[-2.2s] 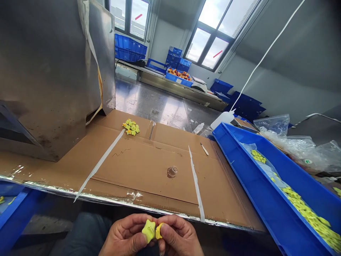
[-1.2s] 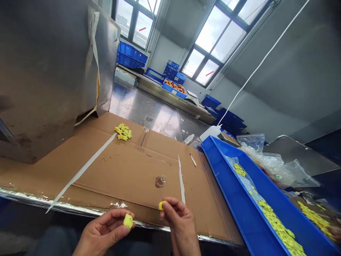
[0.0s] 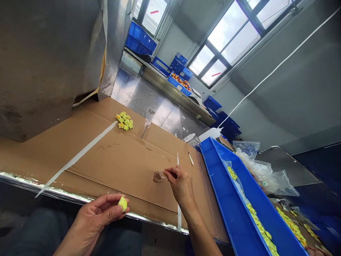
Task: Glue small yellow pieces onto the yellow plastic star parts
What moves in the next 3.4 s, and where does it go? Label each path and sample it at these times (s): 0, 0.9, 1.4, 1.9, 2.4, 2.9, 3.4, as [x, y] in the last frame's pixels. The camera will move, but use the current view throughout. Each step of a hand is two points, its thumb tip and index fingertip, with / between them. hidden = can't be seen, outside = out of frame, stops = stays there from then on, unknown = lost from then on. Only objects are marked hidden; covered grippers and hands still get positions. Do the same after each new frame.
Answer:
yellow plastic star: [123, 204] [122, 205] [125, 204] [125, 204] [127, 204] [126, 213] [126, 227]
small yellow plastic piece: [165, 174] [167, 173] [173, 172] [166, 175] [174, 174] [140, 218] [136, 223]
right hand: [166, 171]/[163, 172] [167, 170]/[166, 172] [175, 169]/[174, 170] [168, 171]/[167, 173] [176, 170]/[174, 171] [140, 213]/[142, 212] [135, 216]/[136, 216]

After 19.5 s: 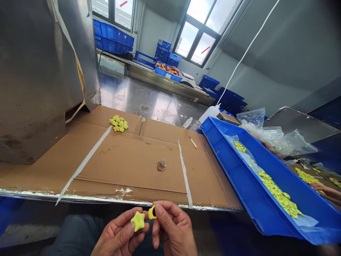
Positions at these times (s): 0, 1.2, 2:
small yellow plastic piece: [152, 213] [144, 223] [143, 225]
right hand: [156, 206]/[152, 207] [150, 217]/[143, 219] [147, 218]/[140, 223]

